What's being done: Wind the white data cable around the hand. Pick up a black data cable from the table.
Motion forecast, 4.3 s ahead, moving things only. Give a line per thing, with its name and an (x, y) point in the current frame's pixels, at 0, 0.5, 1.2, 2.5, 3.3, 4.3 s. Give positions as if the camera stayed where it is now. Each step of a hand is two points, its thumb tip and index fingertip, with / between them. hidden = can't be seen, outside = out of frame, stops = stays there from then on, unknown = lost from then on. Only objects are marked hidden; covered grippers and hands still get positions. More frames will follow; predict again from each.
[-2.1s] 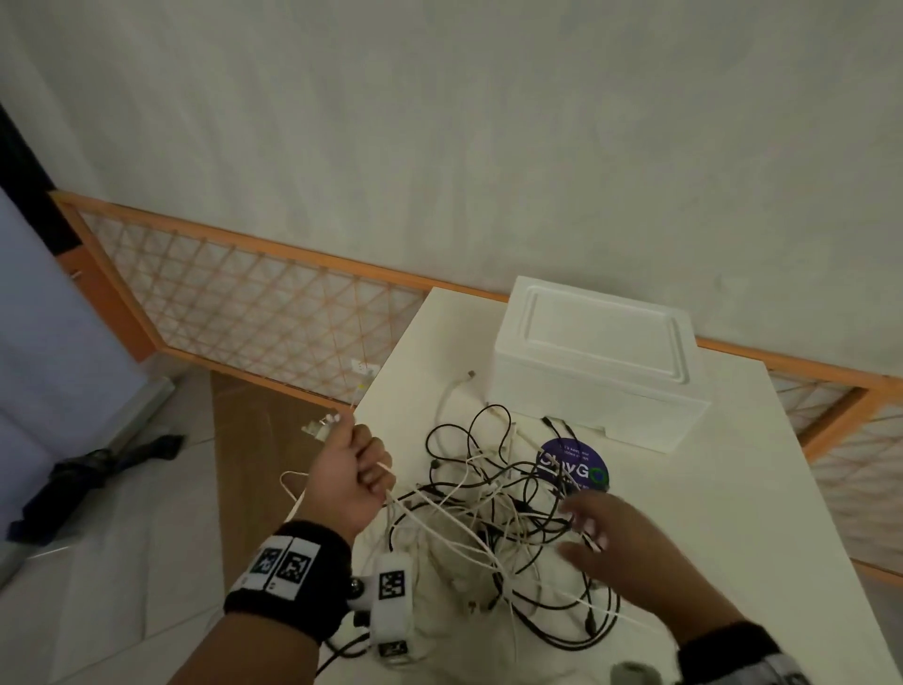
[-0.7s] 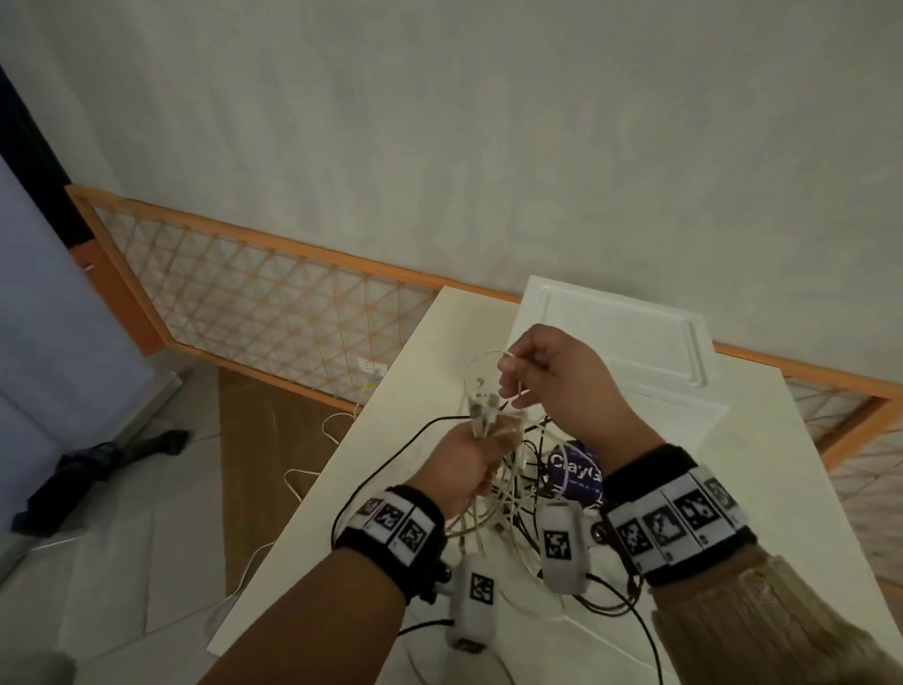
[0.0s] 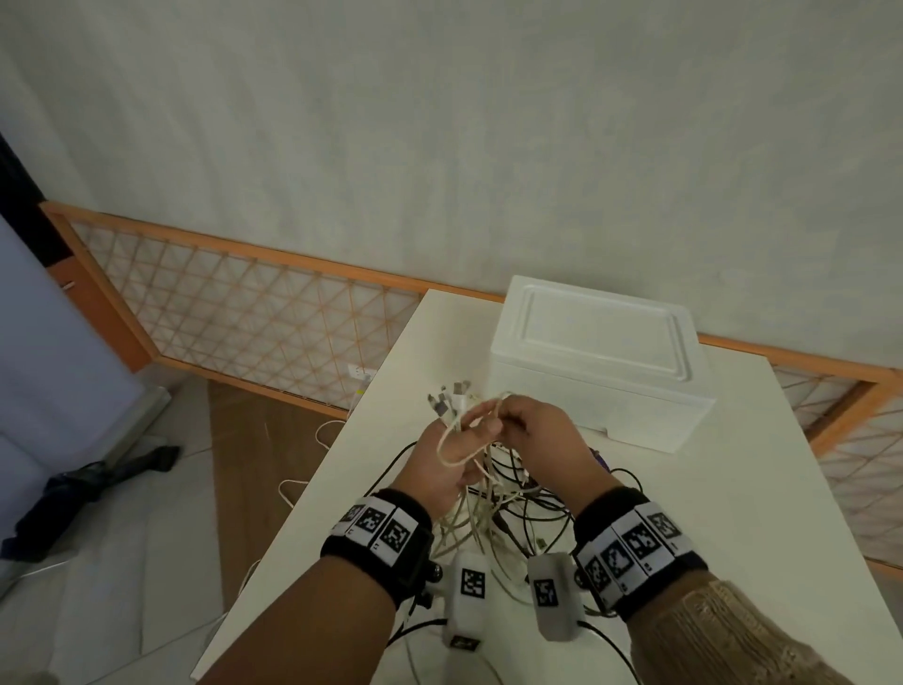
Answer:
bunch of black and white data cables: (454, 431) (442, 454) (476, 453) (419, 576) (464, 502) (457, 522)
left hand: (503, 423)/(505, 415) (455, 442)/(465, 453) (463, 390)/(507, 435) (423, 521)/(411, 558) (432, 443)/(441, 475) (425, 452)/(447, 501)
right hand: (491, 422)/(488, 427) (677, 275)/(663, 275) (465, 507)/(480, 436) (540, 577)/(540, 579) (533, 536)/(558, 551) (465, 558)/(478, 573)

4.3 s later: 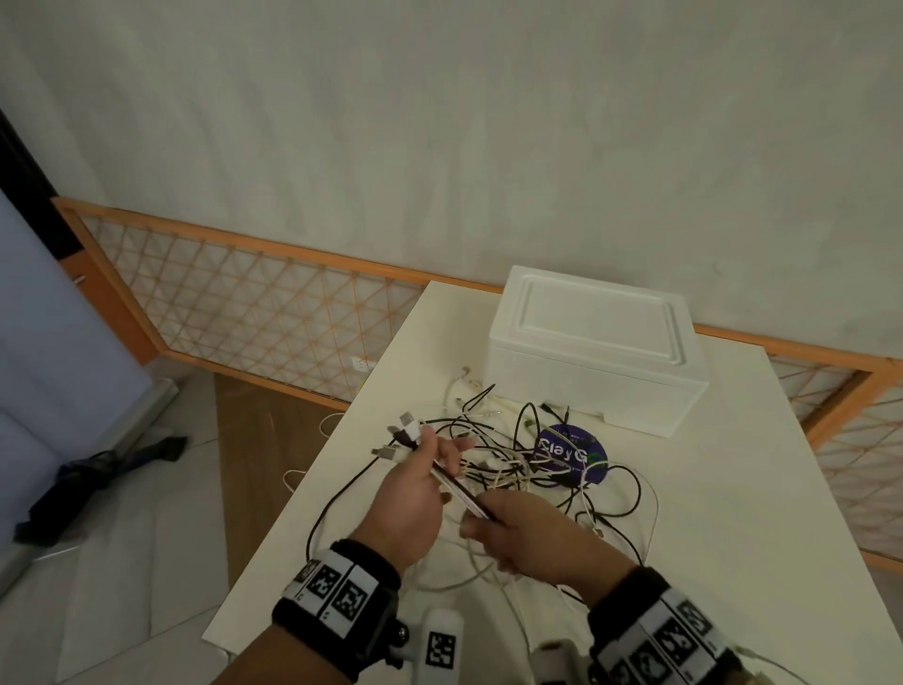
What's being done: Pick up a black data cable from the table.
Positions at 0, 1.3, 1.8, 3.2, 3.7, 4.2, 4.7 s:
bunch of black and white data cables: (454, 487) (333, 596) (341, 586) (426, 469) (427, 516) (441, 511) (415, 483)
tangle of black and white cables: (522, 466) (522, 466) (496, 465) (547, 458) (535, 483) stops
black data cable: hidden hidden (392, 544) (454, 489) (473, 562) (510, 555) (540, 554)
left hand: (424, 423)/(445, 467) (325, 535)/(321, 543) (359, 527)/(362, 536) (451, 451)/(456, 472) (431, 450)/(443, 456) (452, 448)/(464, 450) (422, 431)/(405, 422)
right hand: (462, 522)/(474, 535) (384, 571)/(385, 571) (430, 557)/(421, 534) (467, 488)/(453, 442) (505, 566)/(496, 564) (544, 588)/(545, 596) (618, 607)/(626, 618)

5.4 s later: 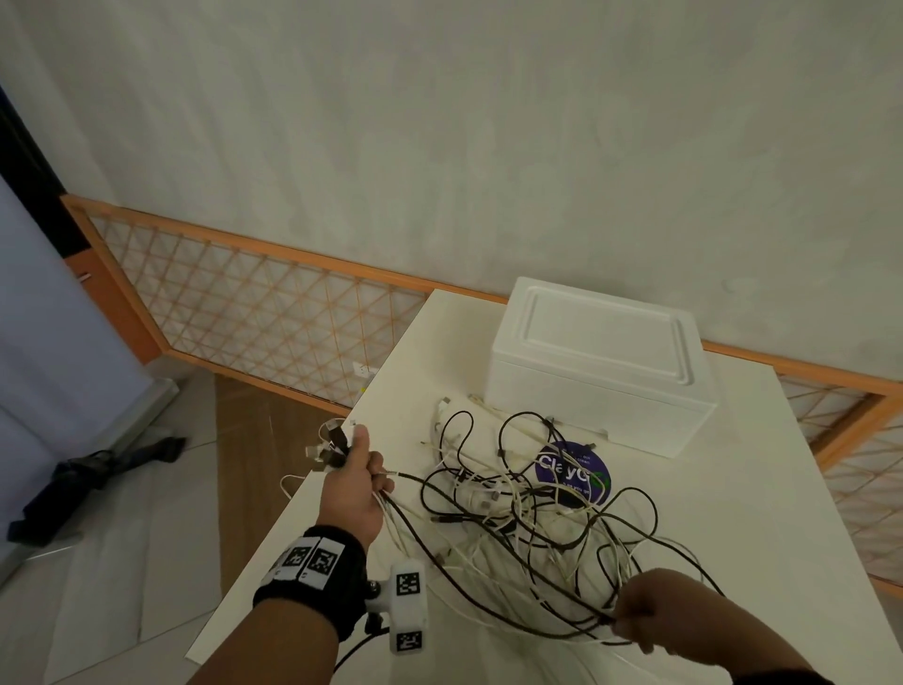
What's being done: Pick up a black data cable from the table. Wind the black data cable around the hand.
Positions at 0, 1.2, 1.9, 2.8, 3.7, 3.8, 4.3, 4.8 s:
bunch of black and white data cables: (392, 508) (478, 545) (436, 547) (487, 490) (456, 448) (470, 428) (473, 461) (421, 516)
tangle of black and white cables: (529, 516) (542, 532) (521, 513) stops
black data cable: (529, 572) (465, 537) (637, 410) (551, 401) (619, 400) (627, 394) (618, 413) (796, 368)
left hand: (363, 425)/(372, 447) (496, 454)/(514, 464) (482, 480)/(480, 482) (530, 434)/(526, 415) (496, 438)/(483, 443) (500, 442)/(495, 440) (506, 477)/(504, 475) (443, 437)/(457, 442)
right hand: (613, 628)/(629, 641) (516, 532)/(503, 507) (620, 410)/(648, 375) (557, 405)/(549, 414) (542, 411)/(576, 382) (499, 438)/(524, 412) (550, 376)/(539, 387) (732, 398)/(730, 404)

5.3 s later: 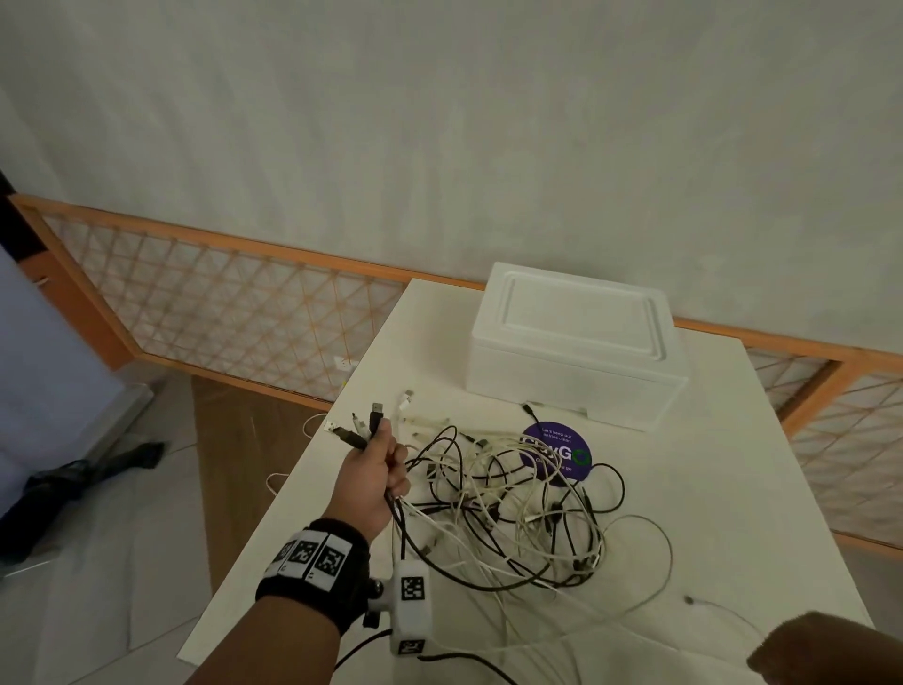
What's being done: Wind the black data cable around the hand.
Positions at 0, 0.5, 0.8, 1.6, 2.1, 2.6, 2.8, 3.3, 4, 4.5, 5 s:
bunch of black and white data cables: (395, 508) (405, 516) (360, 531) (386, 533) (386, 549) (359, 562) (350, 573) (356, 570) (399, 500) (343, 492) (400, 481)
tangle of black and white cables: (508, 501) (508, 501) (508, 501) (508, 501) (508, 501) (508, 501) (508, 501) (508, 501) (508, 501) (483, 471) (444, 490)
left hand: (387, 421)/(393, 449) (419, 446)/(397, 465) (326, 450)/(327, 472) (381, 479)/(389, 490) (392, 484)/(409, 492) (379, 490)/(360, 507) (375, 502)/(350, 518) (373, 512)/(348, 519) (411, 448)/(421, 441) (332, 407)/(343, 418) (440, 411)/(433, 412)

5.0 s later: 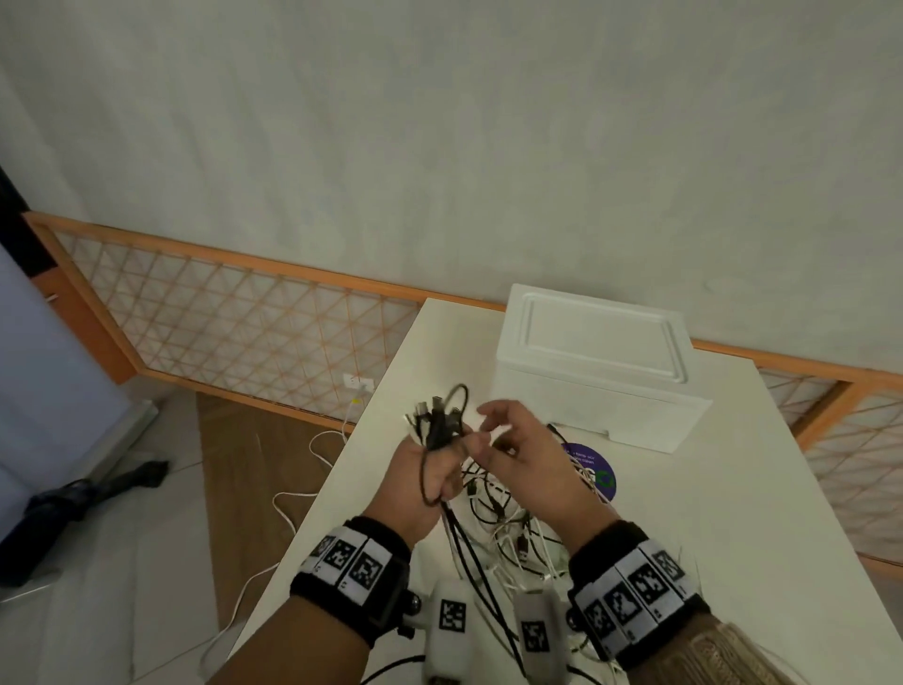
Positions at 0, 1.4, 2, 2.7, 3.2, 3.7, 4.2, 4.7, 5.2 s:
bunch of black and white data cables: (449, 508) (441, 560) (453, 617) (437, 563) (469, 589) (460, 569) (435, 558) (451, 541) (464, 551)
left hand: (487, 438)/(477, 439) (444, 487)/(441, 494) (439, 544)/(451, 536) (369, 466)/(374, 503) (323, 467)/(327, 501) (446, 467)/(438, 500) (426, 462)/(415, 493) (449, 480)/(455, 494) (353, 467)/(355, 494)
right hand: (469, 442)/(472, 418) (519, 517)/(518, 483) (413, 525)/(398, 506) (517, 628)/(509, 637) outside/(674, 682) (463, 601)/(455, 528) (664, 522)/(640, 511) (469, 554)/(464, 545) (599, 582)/(608, 585)

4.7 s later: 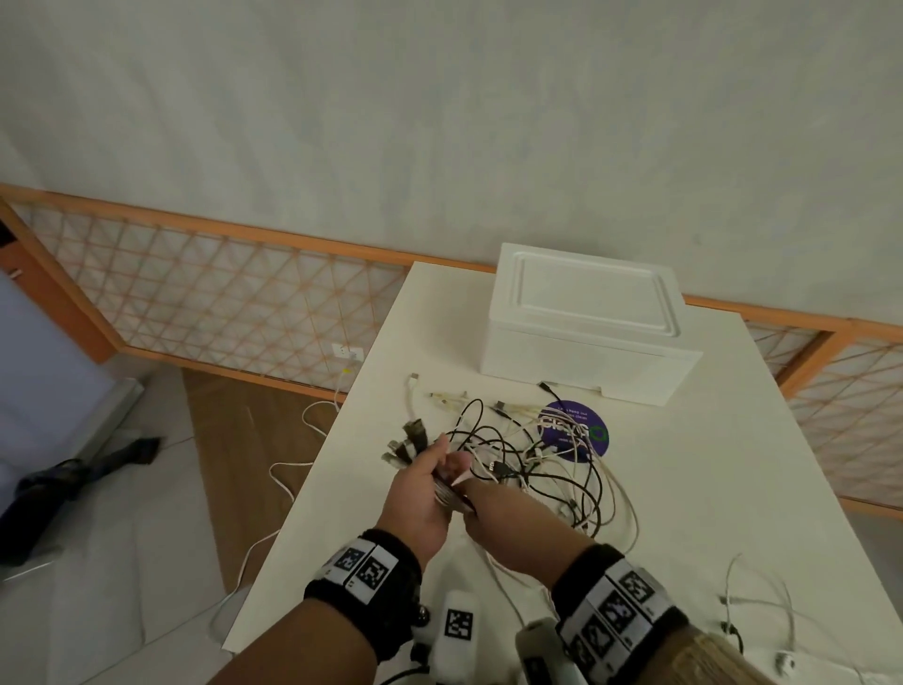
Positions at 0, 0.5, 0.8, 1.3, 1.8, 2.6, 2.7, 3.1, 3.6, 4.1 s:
bunch of black and white data cables: (451, 497) (465, 506) (490, 551) (472, 550) (471, 560) (476, 538) (476, 538) (467, 525) (460, 512) (497, 536)
left hand: (447, 439)/(454, 452) (349, 431)/(354, 457) (408, 469)/(401, 485) (453, 486)/(473, 479) (461, 507)/(476, 515) (489, 499)/(496, 501) (486, 500)/(499, 510) (494, 499)/(490, 505) (448, 450)/(460, 488) (363, 451)/(360, 488)
right hand: (470, 508)/(464, 501) (597, 527)/(606, 530) (665, 631)/(658, 592) (421, 476)/(413, 446) (444, 472)/(446, 475) (469, 498)/(439, 454) (472, 497)/(437, 455) (479, 483)/(439, 439) (460, 543)/(463, 460) (674, 614)/(680, 614)

